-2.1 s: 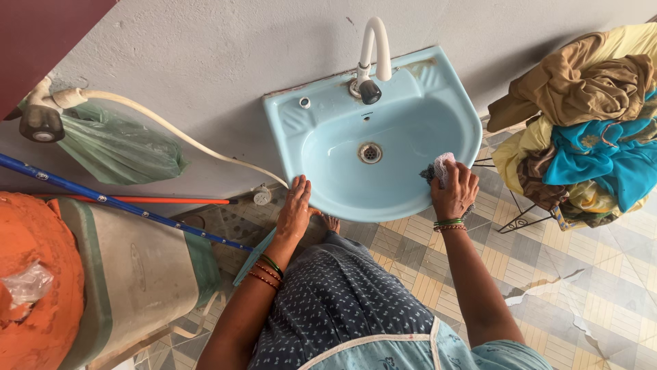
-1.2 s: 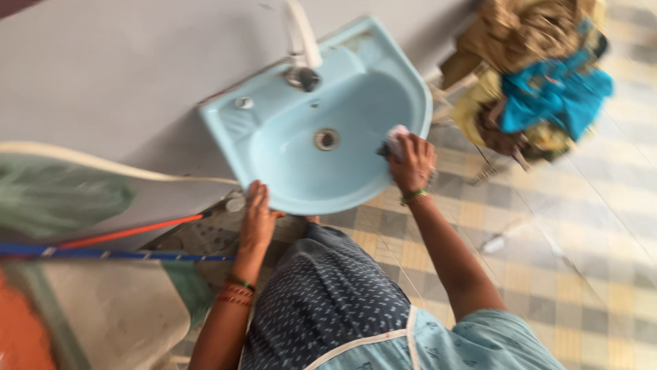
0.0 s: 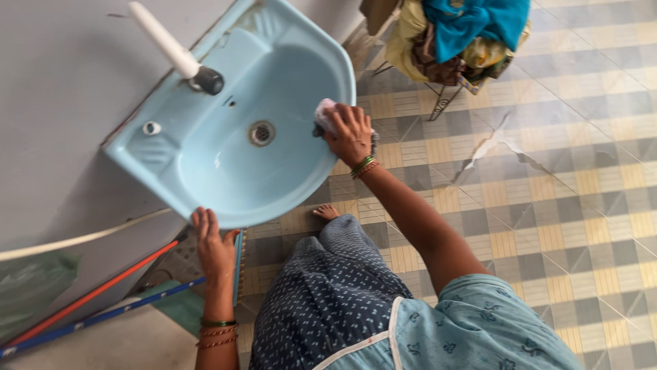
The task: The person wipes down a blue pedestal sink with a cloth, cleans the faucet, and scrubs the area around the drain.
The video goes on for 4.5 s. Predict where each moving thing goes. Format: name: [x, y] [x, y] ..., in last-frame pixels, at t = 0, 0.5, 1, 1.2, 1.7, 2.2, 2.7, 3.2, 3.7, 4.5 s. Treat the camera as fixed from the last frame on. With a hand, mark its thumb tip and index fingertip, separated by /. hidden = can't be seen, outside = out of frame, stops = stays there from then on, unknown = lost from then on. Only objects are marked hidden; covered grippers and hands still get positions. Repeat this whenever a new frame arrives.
pink and dark gray scrubbing cloth: [326, 116] [323, 127] [309, 159] [241, 207] [283, 152] [266, 136] [222, 184] [283, 159] [236, 182] [295, 152]
left hand: [237, 230]/[209, 210] [246, 241]/[214, 225] [239, 235]/[207, 224] [233, 234]/[181, 223] [230, 246]/[177, 236] [237, 246]/[183, 236] [228, 249]/[176, 242] [227, 248]/[176, 241] [227, 247]/[174, 241] [232, 243]/[175, 245]
right hand: [330, 131]/[328, 109] [328, 142]/[323, 119] [296, 171]/[301, 149] [243, 218]/[243, 199] [282, 166]/[271, 138] [267, 129]/[256, 126] [238, 193]/[218, 183] [279, 160]/[270, 156] [239, 178]/[225, 171] [294, 153]/[283, 154]

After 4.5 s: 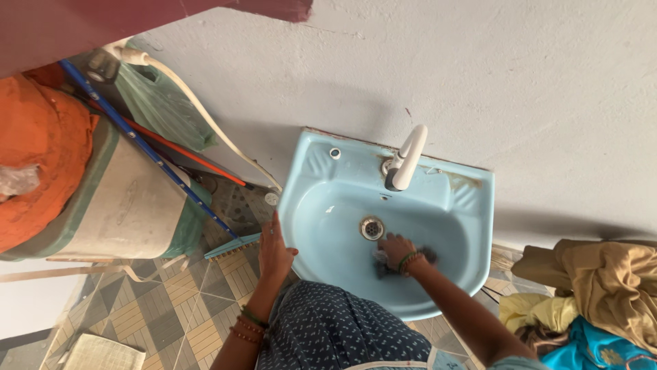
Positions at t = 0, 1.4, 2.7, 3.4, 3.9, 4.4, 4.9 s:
pink and dark gray scrubbing cloth: [386, 260] [354, 251] [354, 250] [353, 260] [351, 265] [345, 268] [398, 233]
left hand: [295, 254]/[276, 215] [279, 232]/[282, 235] [260, 218]/[263, 209] [242, 192]/[242, 192] [221, 170]/[229, 176] [249, 190]/[236, 157] [316, 179]/[321, 161]
right hand: [385, 261]/[377, 251] [353, 258]/[351, 237] [354, 259]/[353, 236] [353, 270]/[355, 248] [348, 275]/[353, 254] [341, 276]/[347, 256] [396, 239]/[408, 223]

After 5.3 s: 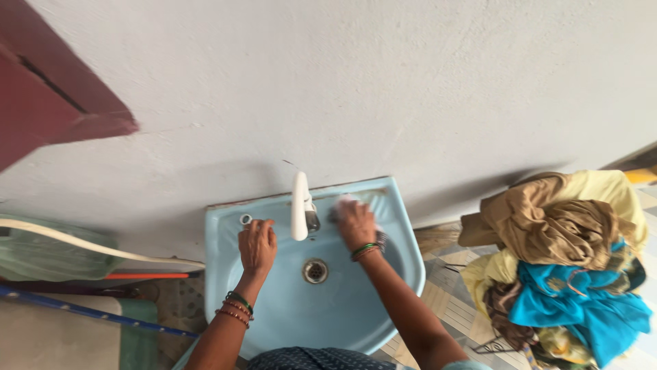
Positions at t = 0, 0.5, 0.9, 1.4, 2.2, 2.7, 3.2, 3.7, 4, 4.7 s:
pink and dark gray scrubbing cloth: [344, 209] [374, 201] [378, 197] [377, 194] [376, 196] [370, 192] [331, 223] [332, 203] [324, 204] [324, 210]
left hand: [267, 230]/[268, 222] [350, 227]/[356, 216] [346, 219]/[346, 215] [343, 226]/[342, 222] [336, 235]/[340, 226] [319, 255]/[321, 251] [266, 285]/[261, 284] [256, 293]/[252, 291] [253, 291]/[250, 291] [311, 184]/[304, 174]
right hand: [345, 219]/[344, 203] [377, 212]/[376, 197] [379, 203]/[383, 196] [377, 195]/[383, 193] [366, 196]/[366, 185] [364, 197]/[374, 184] [328, 228]/[330, 216] [323, 206]/[331, 190] [323, 207]/[318, 191] [314, 208]/[318, 200]

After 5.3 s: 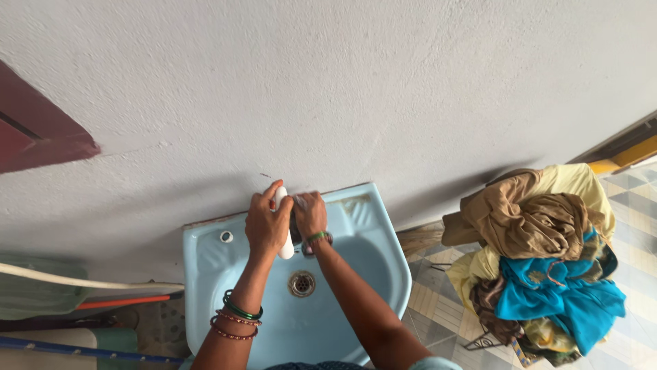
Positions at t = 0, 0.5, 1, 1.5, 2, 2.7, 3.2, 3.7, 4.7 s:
pink and dark gray scrubbing cloth: [301, 206] [299, 203] [302, 215] [299, 219] [297, 223] [296, 211] [296, 216] [303, 214] [311, 226]
right hand: [293, 204]/[299, 198] [289, 199]/[294, 194] [293, 213]/[298, 207] [288, 219]/[296, 213] [290, 218]/[298, 217] [286, 213]/[295, 201] [286, 217]/[296, 204] [291, 218]/[300, 209] [303, 227]/[305, 216]

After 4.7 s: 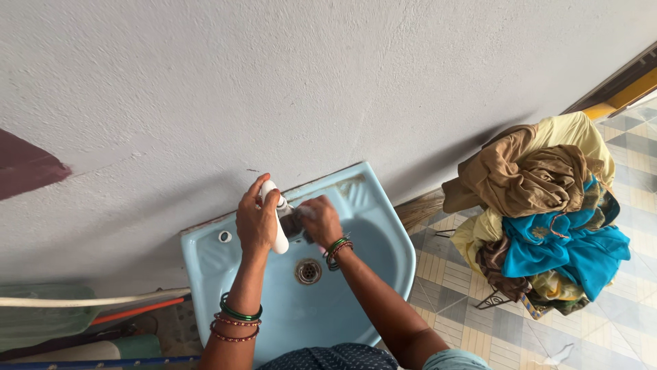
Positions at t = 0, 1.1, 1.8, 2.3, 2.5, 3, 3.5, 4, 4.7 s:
pink and dark gray scrubbing cloth: [306, 217] [300, 210] [300, 232] [299, 229] [311, 230] [295, 210] [307, 207] [289, 200] [344, 201]
left hand: [277, 193]/[269, 178] [278, 192]/[268, 177] [277, 192]/[268, 177] [275, 192]/[267, 179] [275, 193]/[267, 178] [274, 194]/[265, 179] [269, 190]/[266, 176] [251, 198]/[239, 180] [242, 214]/[240, 203]
right hand: [298, 219]/[299, 207] [287, 211]/[295, 200] [292, 236]/[294, 224] [288, 230]/[296, 220] [297, 235]/[303, 220] [290, 207]/[288, 195] [298, 193]/[298, 187] [278, 184]/[278, 183] [329, 203]/[335, 191]

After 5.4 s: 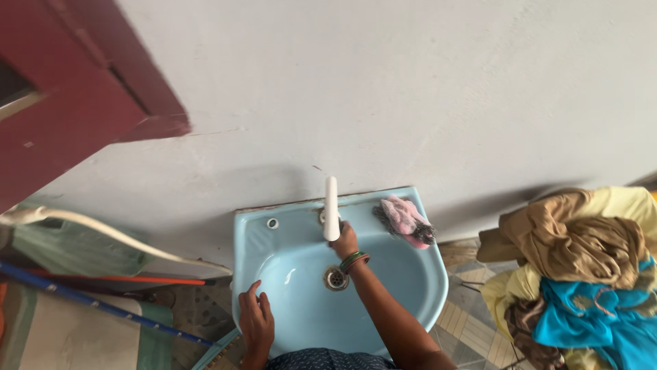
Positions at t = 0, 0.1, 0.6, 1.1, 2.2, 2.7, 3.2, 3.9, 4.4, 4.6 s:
dark faucet knob: [340, 228] [337, 229] [325, 232] [318, 229] stops
left hand: [261, 293]/[256, 282] [262, 297]/[257, 285] [266, 295]/[261, 285] [266, 295]/[262, 285] [266, 293]/[263, 284] [264, 290]/[261, 282] [258, 286]/[252, 278] [201, 331]/[197, 327] [223, 322]/[217, 318] [231, 314]/[226, 309]
right hand: [328, 220]/[329, 225] [322, 227]/[339, 225] [319, 223]/[330, 239] [330, 236]/[345, 246] [352, 180]/[349, 181] [331, 204]/[332, 205] [326, 204]/[342, 194] [344, 198]/[347, 198] [345, 193]/[336, 200] [346, 193]/[339, 201]

